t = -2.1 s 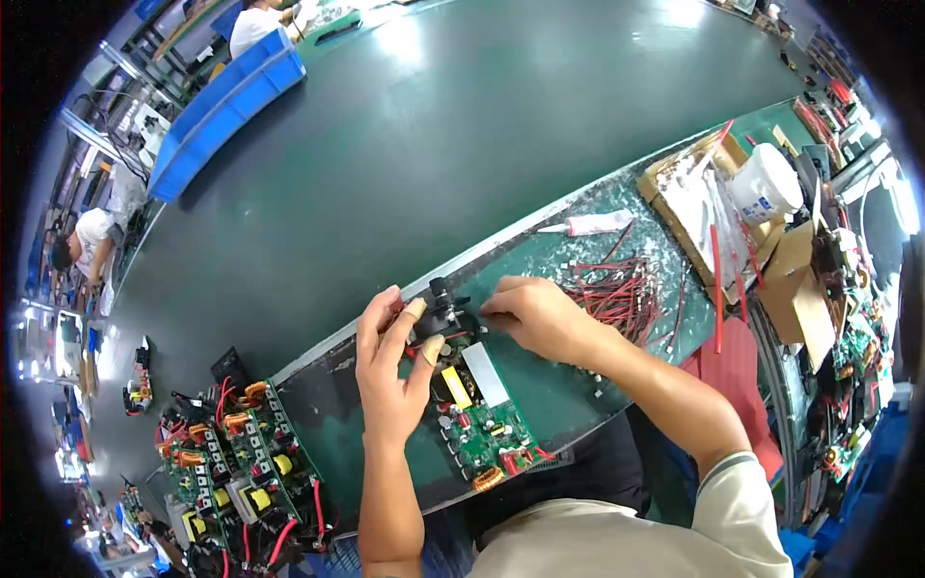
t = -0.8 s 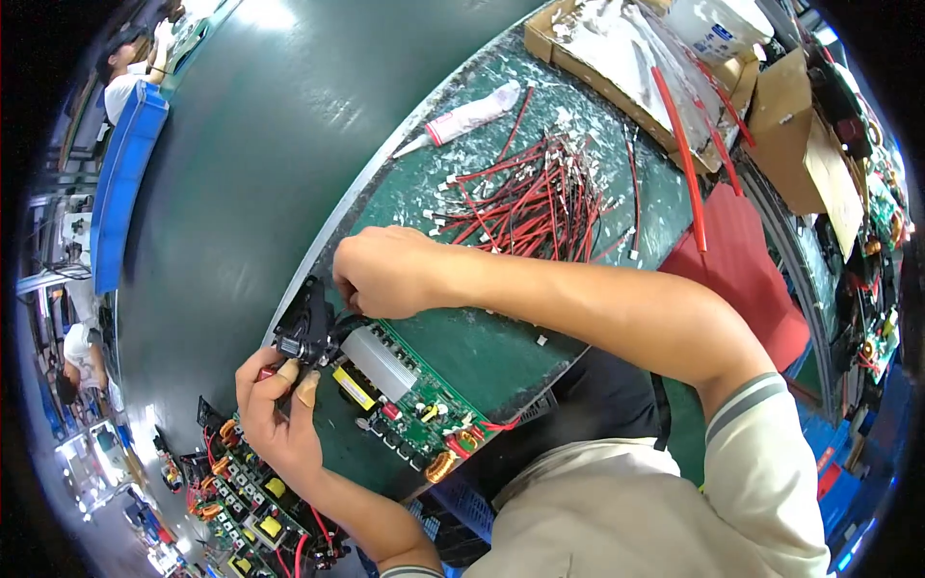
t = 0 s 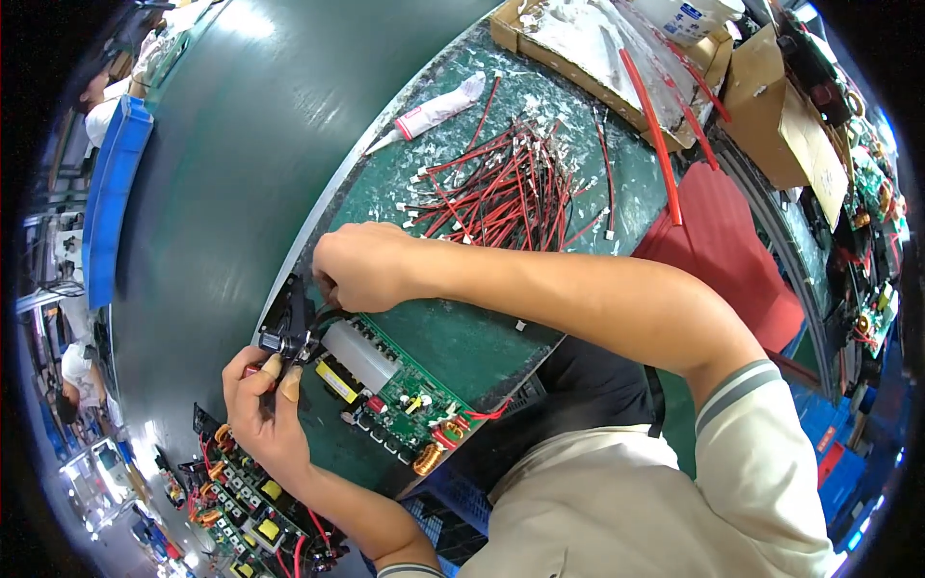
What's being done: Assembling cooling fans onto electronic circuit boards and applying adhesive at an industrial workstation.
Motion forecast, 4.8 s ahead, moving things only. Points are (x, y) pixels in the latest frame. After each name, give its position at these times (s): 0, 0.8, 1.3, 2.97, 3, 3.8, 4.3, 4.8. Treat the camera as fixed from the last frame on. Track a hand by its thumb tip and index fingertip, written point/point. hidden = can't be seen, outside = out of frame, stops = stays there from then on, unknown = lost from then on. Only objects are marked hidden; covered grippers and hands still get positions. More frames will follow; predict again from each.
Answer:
black end panel with cooling fan: (291, 325) (288, 322) (298, 317) (289, 321) (288, 321) (289, 318) (286, 316) (299, 299)
left hand: (292, 371)/(276, 367) (287, 370)/(273, 368) (322, 345)/(288, 284) (346, 341)/(308, 316) (345, 340)/(306, 315) (338, 352)/(305, 314) (333, 351)/(304, 312) (340, 349)/(305, 302)

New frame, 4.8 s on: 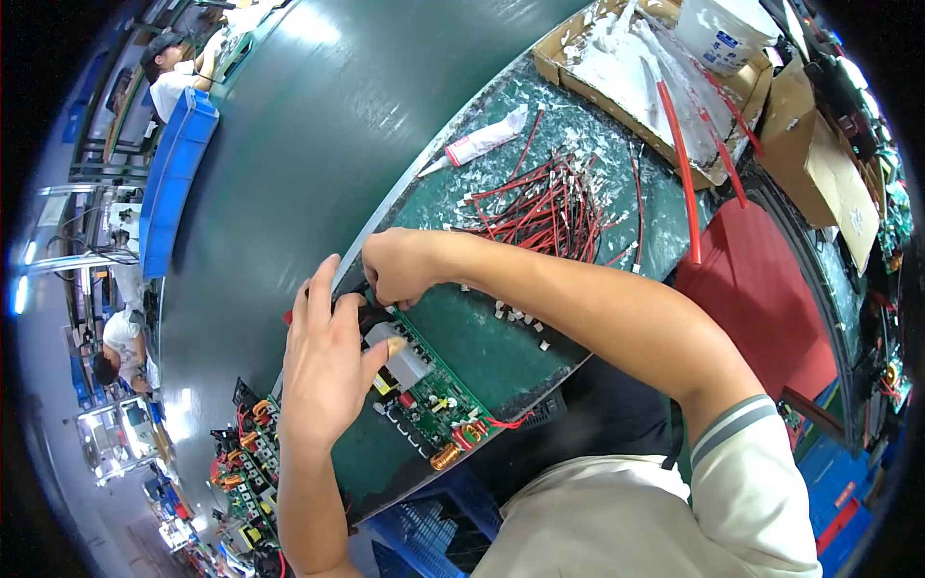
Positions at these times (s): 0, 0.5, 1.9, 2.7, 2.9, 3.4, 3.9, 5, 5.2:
black end panel with cooling fan: (350, 296) (346, 297) (340, 294) (343, 300) (350, 301) hidden hidden (342, 319) (342, 319)
white adhesive tube: (483, 140) (483, 140) (483, 140) (483, 140) (483, 140) (357, 218) (355, 238) (444, 297) (440, 297)
left hand: (381, 344)/(355, 299) (384, 347)/(359, 308) (374, 342)/(352, 302) (380, 340)/(360, 294) (368, 329)/(342, 275) (341, 237)/(290, 208) (321, 264)/(282, 233) (401, 354)/(361, 325) (407, 351)/(363, 324)
right hand: (384, 296)/(393, 302) (389, 298)/(387, 298) (382, 300)/(380, 287) (378, 304)/(378, 285) (400, 231)/(384, 200) (388, 237)/(337, 149) (415, 191)/(360, 208) (439, 291)/(426, 283) (433, 292)/(421, 283)

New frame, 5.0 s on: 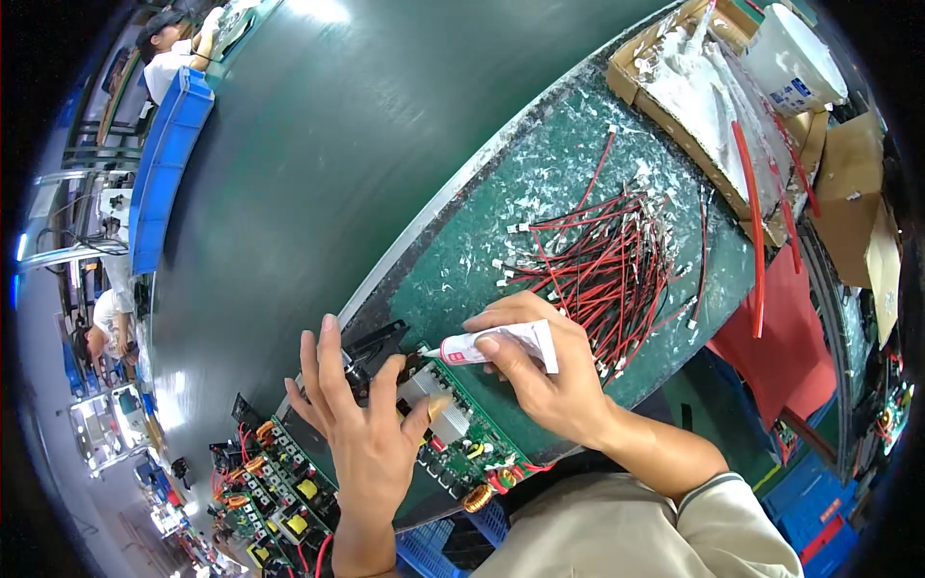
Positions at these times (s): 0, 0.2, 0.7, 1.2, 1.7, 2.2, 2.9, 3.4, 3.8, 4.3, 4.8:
green circuit board with heatsink: (462, 436) (462, 436) (462, 436) (462, 436) (441, 432) (405, 412) (402, 426) (408, 423) (425, 426) stops
black end panel with cooling fan: (367, 358) (367, 358) (367, 358) (367, 358) (329, 378) (316, 421) (313, 433) stops
white adhesive tube: (491, 345) (487, 346) (485, 348) (484, 348) (507, 276) (564, 161) stops
red and black connector wire: hidden hidden hidden hidden hidden hidden hidden (557, 158) (373, 404) (384, 419) (434, 360)
right hand: (487, 339)/(471, 328) (480, 340)/(465, 328) (474, 340)/(465, 326) (473, 341)/(466, 326) (511, 261)/(506, 243) (593, 304)/(598, 249) (529, 254)/(527, 227) (587, 123)/(568, 110) (448, 387)/(426, 398) (396, 448)/(385, 406) (417, 399)/(416, 379)

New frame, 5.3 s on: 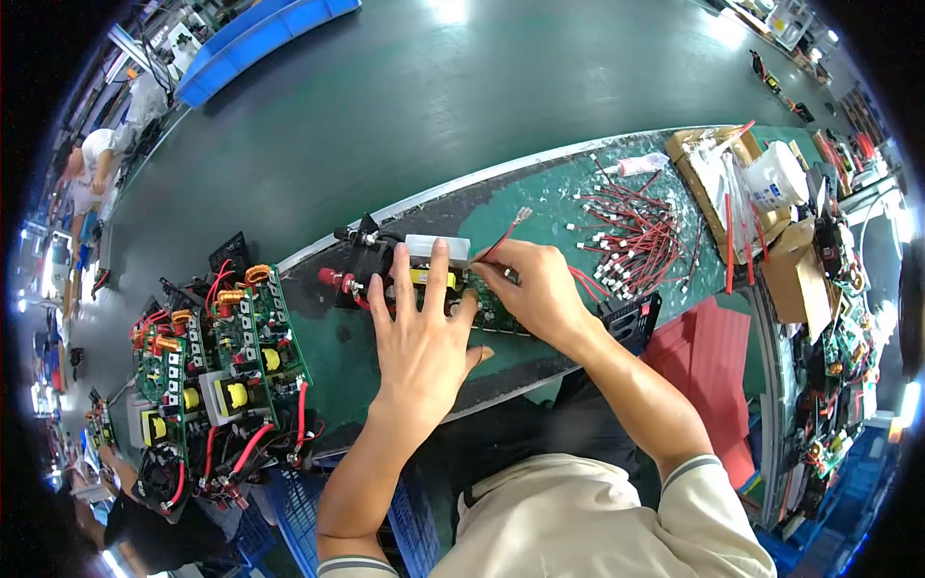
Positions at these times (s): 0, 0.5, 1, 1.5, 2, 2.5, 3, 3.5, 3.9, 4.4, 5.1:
black vented end panel with socket: (632, 321) (632, 321) (632, 321) (632, 321) (632, 321) (623, 324) (615, 259) (630, 269) (658, 246) (643, 234) (608, 233)
red and black connector wire: (500, 238) (500, 237) (489, 233) (515, 234) (512, 248) (530, 260) (510, 237) stops
left hand: (478, 351)/(470, 297) (480, 346)/(468, 285) (489, 331)/(463, 279) (506, 251)/(506, 224) (520, 243)/(522, 228) (534, 257)/(540, 241) (532, 234)/(532, 216) (536, 236)/(539, 219) (534, 239)/(538, 225) (516, 220)/(521, 205) (581, 269)/(577, 257)
right hand: (481, 271)/(481, 258) (483, 271)/(482, 261) (477, 267)/(483, 262) (528, 231)/(525, 229) (638, 252)/(643, 230) (588, 353)/(673, 296) (619, 271)/(625, 239) (622, 311)/(653, 233) (673, 276)/(685, 266) (666, 263)/(670, 248) (664, 253)/(623, 242)

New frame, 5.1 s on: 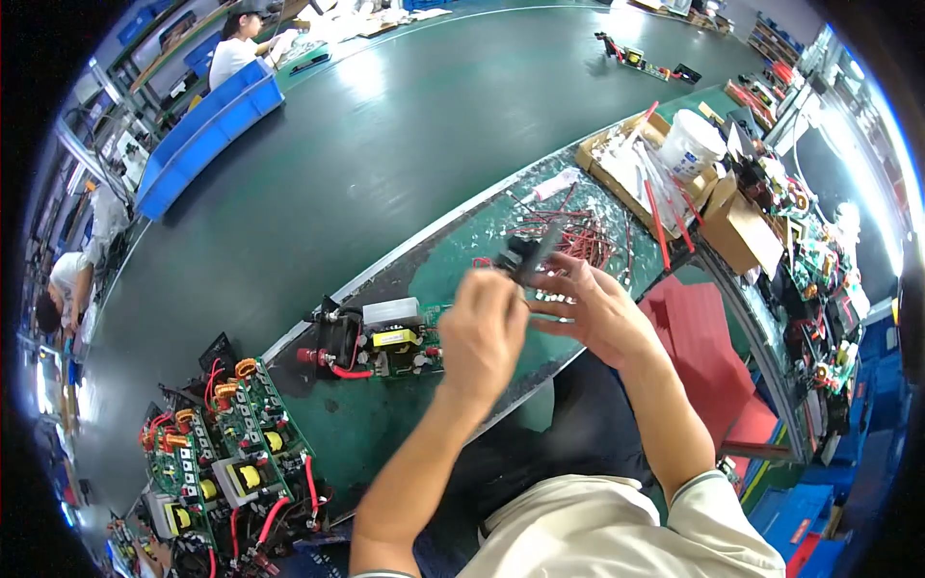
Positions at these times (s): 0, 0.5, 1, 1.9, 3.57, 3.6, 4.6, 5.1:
black vented end panel with socket: (530, 256) (562, 267) (561, 272) (519, 265) (525, 262) (524, 261) (501, 258) (506, 254)
red and black connector wire: (445, 284) (443, 285) (448, 280) (487, 306) (489, 300) (486, 301) (481, 284) (483, 291)
left hand: (517, 294)/(510, 285) (425, 343)/(416, 289) (456, 295)/(450, 260) (475, 314)/(484, 298) (475, 313)/(480, 289) (473, 313)/(479, 290) (475, 286)/(479, 270) (469, 293)/(477, 279)
right hand: (584, 255)/(550, 259) (551, 295)/(550, 274) (544, 309)/(549, 299) (509, 309)/(505, 299) (535, 299)/(551, 310) (531, 301)/(544, 306) (482, 300)/(490, 299) (504, 294)/(509, 282)

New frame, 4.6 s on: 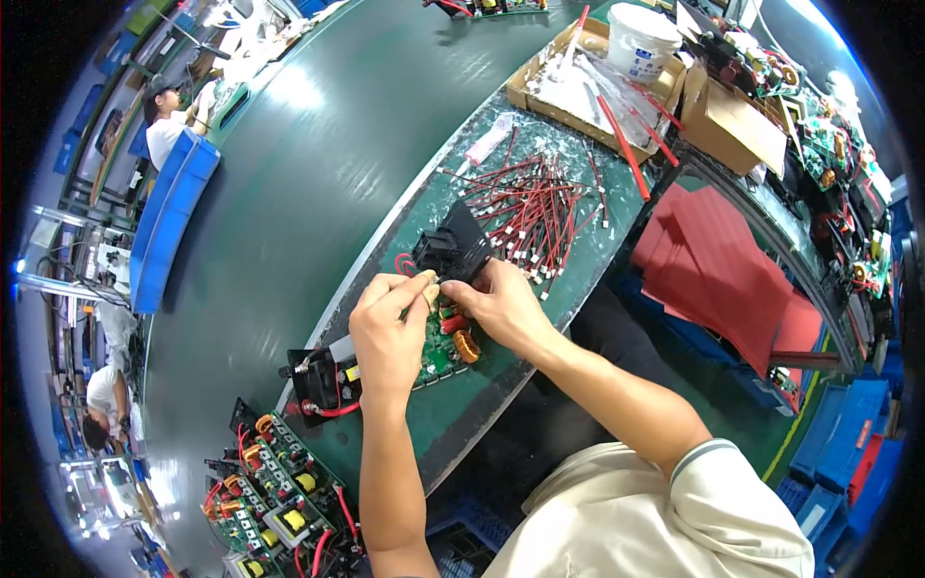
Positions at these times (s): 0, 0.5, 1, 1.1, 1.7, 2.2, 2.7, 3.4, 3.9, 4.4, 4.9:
green circuit board with heatsink: (431, 351) (431, 351) (431, 351) (431, 351) (396, 355) (385, 364) (392, 350) (390, 359) stops
black vented end panel with socket: (454, 244) (444, 247) (443, 256) (445, 261) (412, 241) stops
red and black connector wire: (428, 289) (433, 295) (434, 298) (427, 299) (390, 309) stops
long red-handled brush: (624, 146) (624, 146) (624, 146) (624, 146) hidden hidden hidden (644, 82) (651, 107) (665, 96) (686, 96)
left hand: (428, 290)/(427, 271) (424, 299)/(428, 282) (431, 302)/(432, 294) (432, 300)/(432, 294) (434, 386)/(381, 322) (436, 377)/(377, 327) (428, 368)/(364, 325) (401, 421)/(376, 407) (400, 423)/(379, 410) (399, 423)/(379, 410) (408, 422)/(385, 410)
right hand: (451, 293)/(463, 287) (462, 286)/(463, 272) (463, 298)/(459, 272) (464, 300)/(460, 276) (477, 363)/(446, 299) (462, 359)/(426, 312) (457, 361)/(429, 309) (617, 86)/(617, 74) (612, 99)/(612, 95) (622, 99)/(620, 93) (653, 114)/(640, 100)

